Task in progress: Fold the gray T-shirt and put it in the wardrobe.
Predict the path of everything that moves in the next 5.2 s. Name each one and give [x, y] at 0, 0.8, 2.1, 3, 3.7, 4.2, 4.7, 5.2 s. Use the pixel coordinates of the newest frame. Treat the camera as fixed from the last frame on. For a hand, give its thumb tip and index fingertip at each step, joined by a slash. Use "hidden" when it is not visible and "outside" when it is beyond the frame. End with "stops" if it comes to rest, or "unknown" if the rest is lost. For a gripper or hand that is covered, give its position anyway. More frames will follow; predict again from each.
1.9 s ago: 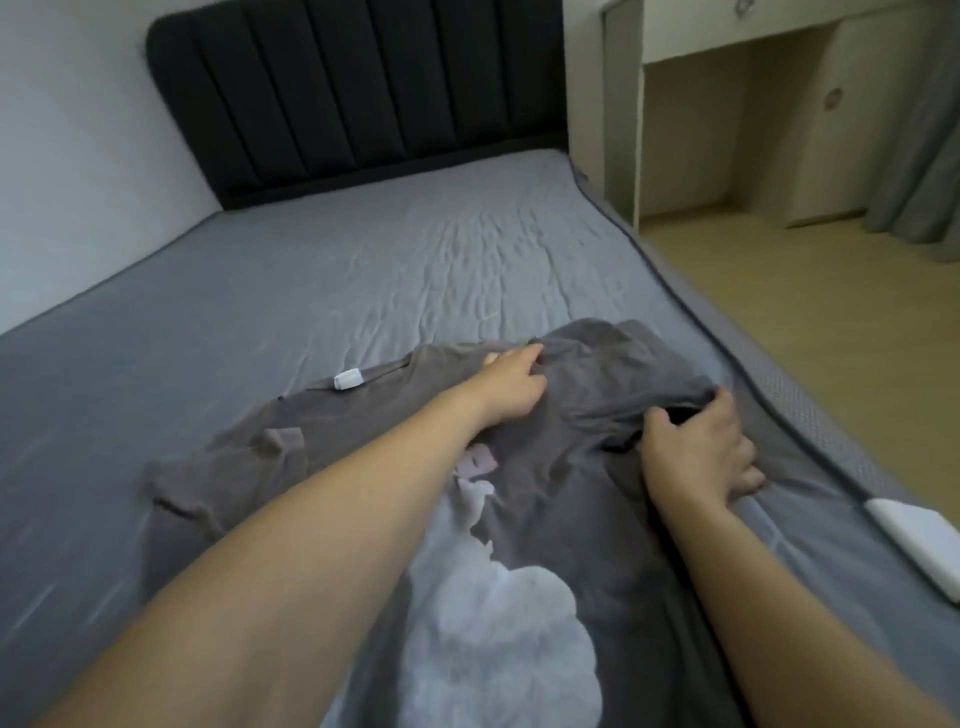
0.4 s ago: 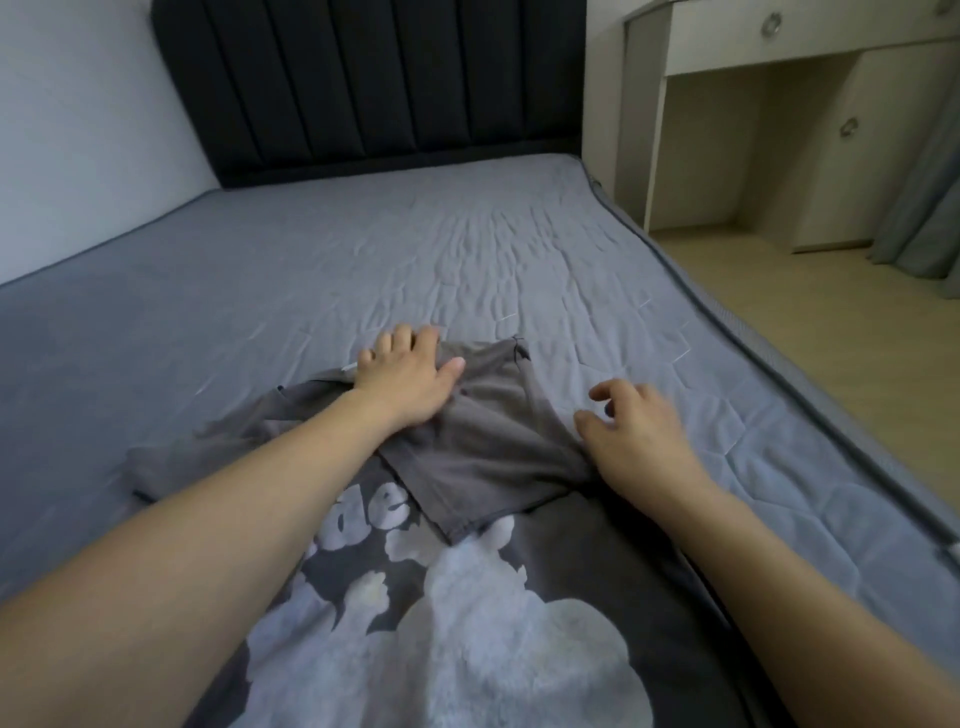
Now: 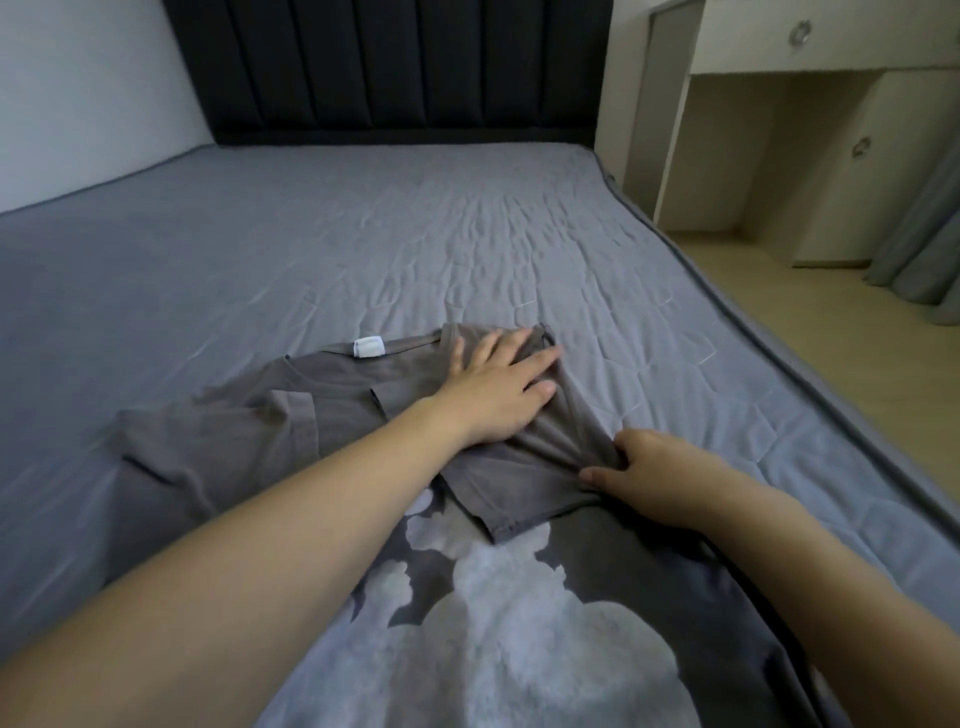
gray T-shirt with white print: [480, 608] [468, 615] [451, 619] outside outside outside [374, 706] [379, 540]
left hand: [547, 379]/[552, 340] [500, 418]/[485, 376] [274, 402]/[269, 376] [191, 578]/[163, 526] unknown
right hand: [572, 465]/[617, 468] [574, 464]/[578, 397] [485, 365]/[496, 375] [575, 523]/[609, 457] outside outside [730, 633]/[734, 628] [594, 324]/[592, 323]

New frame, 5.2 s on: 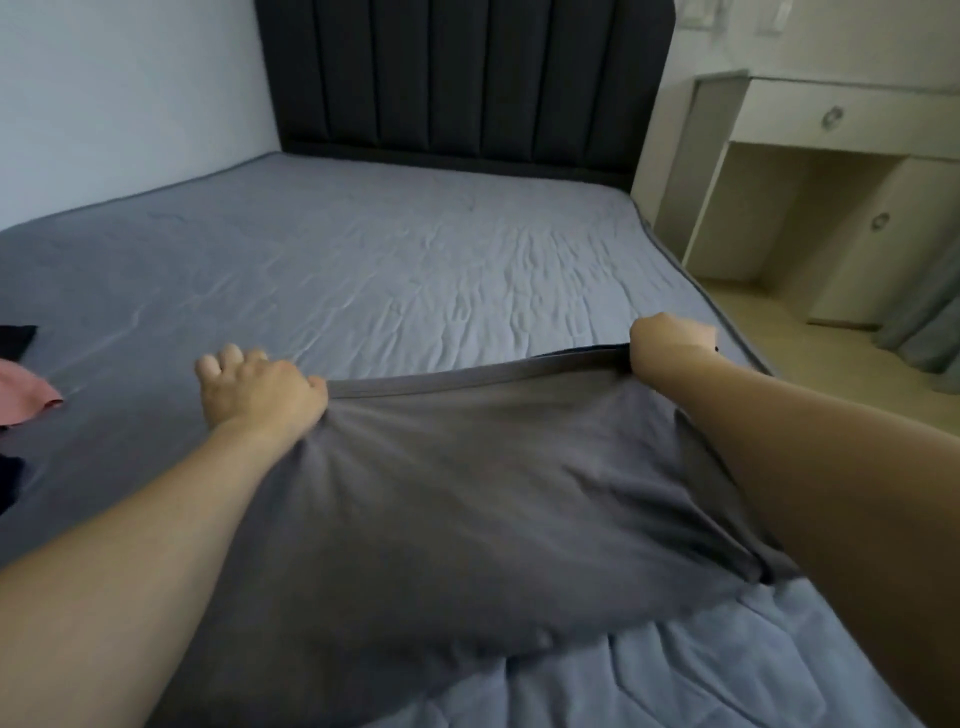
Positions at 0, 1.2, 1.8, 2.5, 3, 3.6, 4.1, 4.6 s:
gray T-shirt with white print: [473, 510] [479, 481] [507, 505] [506, 488] [396, 549] [384, 458] outside [292, 112]
left hand: [303, 376]/[272, 382] [420, 437]/[390, 403] [523, 648]/[524, 636] [254, 576]/[278, 587] [245, 623]/[283, 609] [204, 503]/[204, 472] unknown
right hand: [658, 358]/[654, 357] [641, 444]/[672, 436] [769, 518]/[789, 495] [425, 485]/[446, 441] [257, 416]/[320, 407] [308, 204]/[319, 212] outside outside

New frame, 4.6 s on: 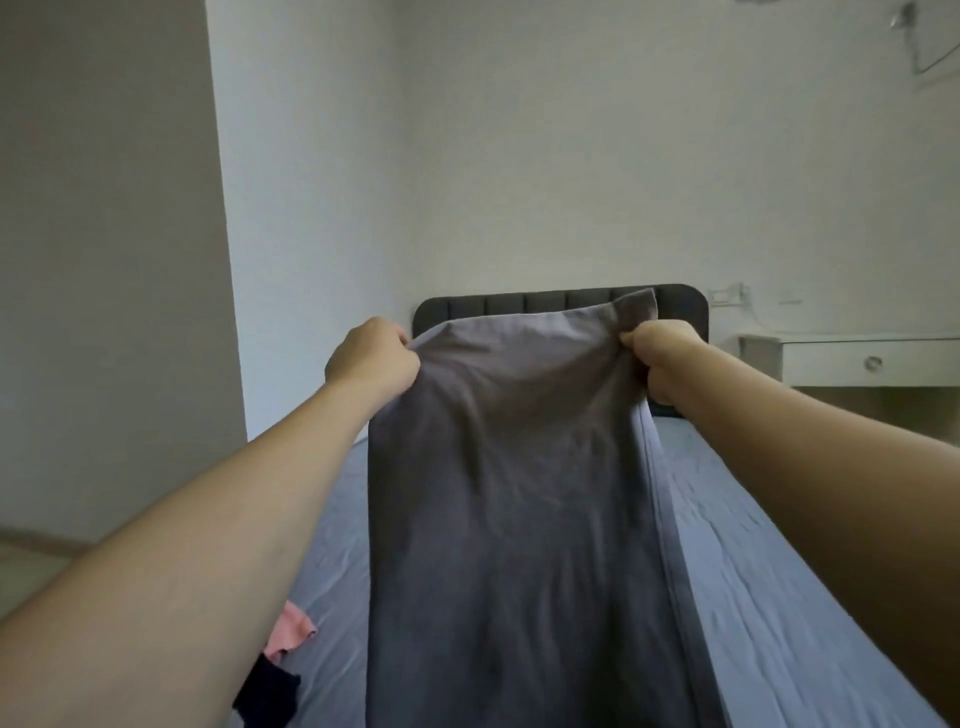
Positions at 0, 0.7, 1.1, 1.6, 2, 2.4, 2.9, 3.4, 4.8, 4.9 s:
gray T-shirt with white print: [525, 525] [583, 630] outside outside outside outside outside outside outside outside
left hand: [402, 355]/[403, 368] [521, 602]/[546, 604] outside outside outside outside outside outside outside outside
right hand: [619, 333]/[622, 334] [730, 482]/[716, 492] [701, 727]/outside [583, 649]/[587, 667] [602, 681]/[604, 695] outside/[551, 688] outside/[552, 725] outside outside/[546, 710] outside/[547, 709]

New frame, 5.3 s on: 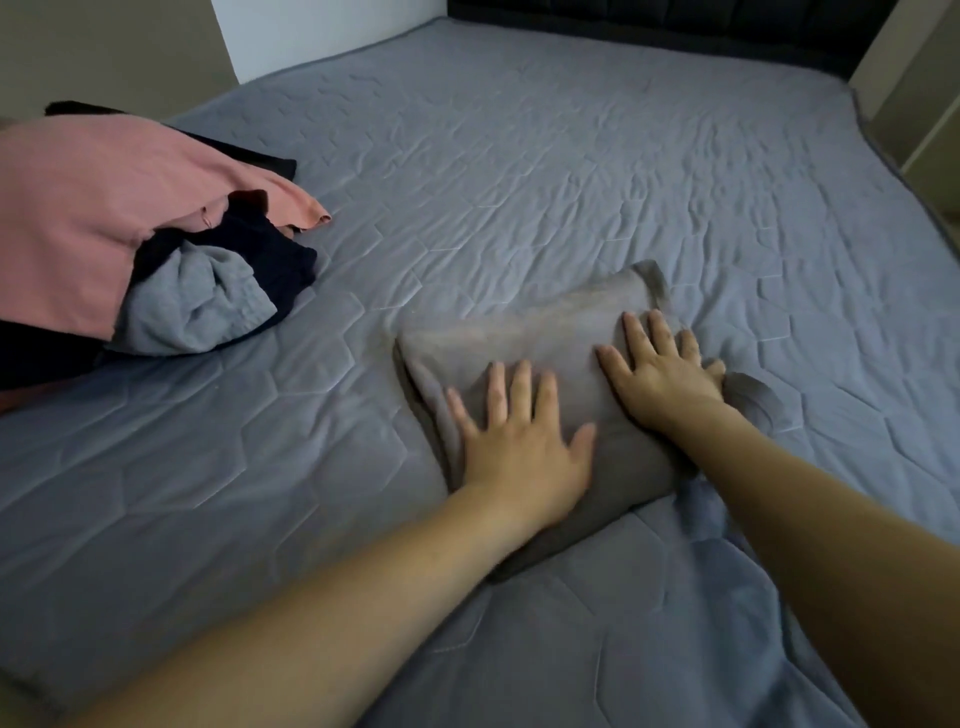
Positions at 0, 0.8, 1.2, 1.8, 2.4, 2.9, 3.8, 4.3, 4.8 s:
gray T-shirt with white print: [570, 413] [562, 436] [533, 227] hidden hidden hidden hidden hidden outside
left hand: [593, 415]/[553, 360] [445, 333]/[431, 341] [338, 252]/[333, 255] unknown
right hand: [602, 348]/[633, 313] [597, 278]/[630, 303] [608, 102]/[639, 109] unknown

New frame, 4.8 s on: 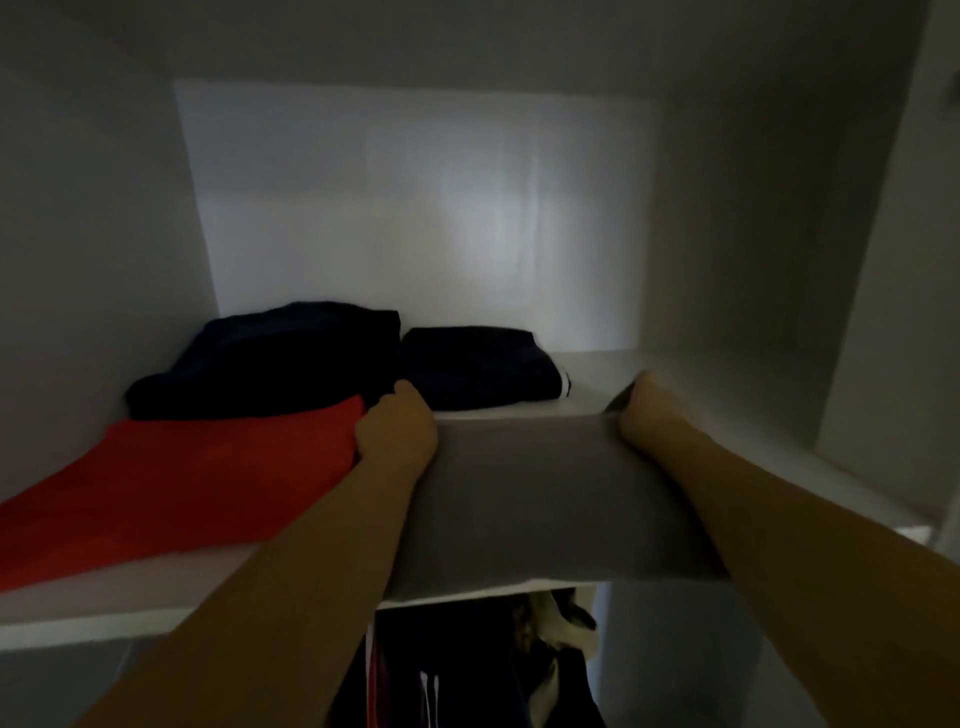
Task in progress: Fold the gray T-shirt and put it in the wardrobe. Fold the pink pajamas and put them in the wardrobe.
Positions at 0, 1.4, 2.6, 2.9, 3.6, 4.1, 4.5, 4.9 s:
gray T-shirt with white print: [540, 498] [549, 476] hidden hidden hidden hidden hidden hidden
left hand: [407, 406]/[397, 394] [520, 425]/[493, 402] unknown
right hand: [623, 410]/[633, 391] [591, 411]/[604, 395] unknown

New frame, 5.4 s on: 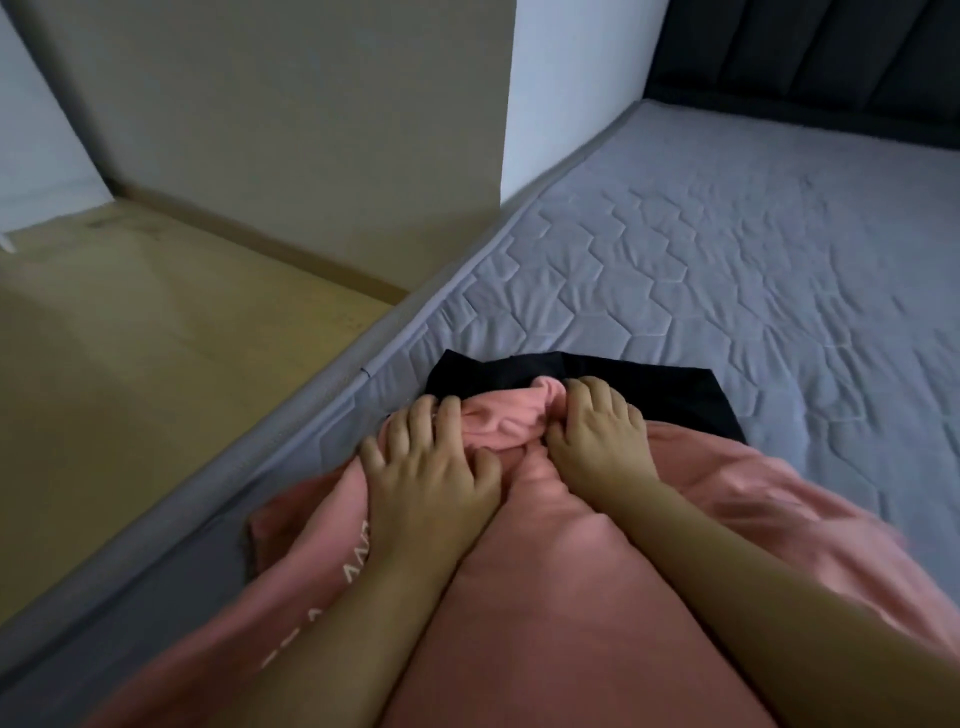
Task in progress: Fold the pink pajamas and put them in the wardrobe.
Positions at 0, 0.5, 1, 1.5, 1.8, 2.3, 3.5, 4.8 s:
pink pajama top: [555, 600] [569, 688] hidden hidden outside outside hidden outside
left hand: [475, 461]/[449, 418] [459, 478]/[451, 439] unknown
right hand: [556, 417]/[566, 385] [678, 398]/[695, 423] unknown

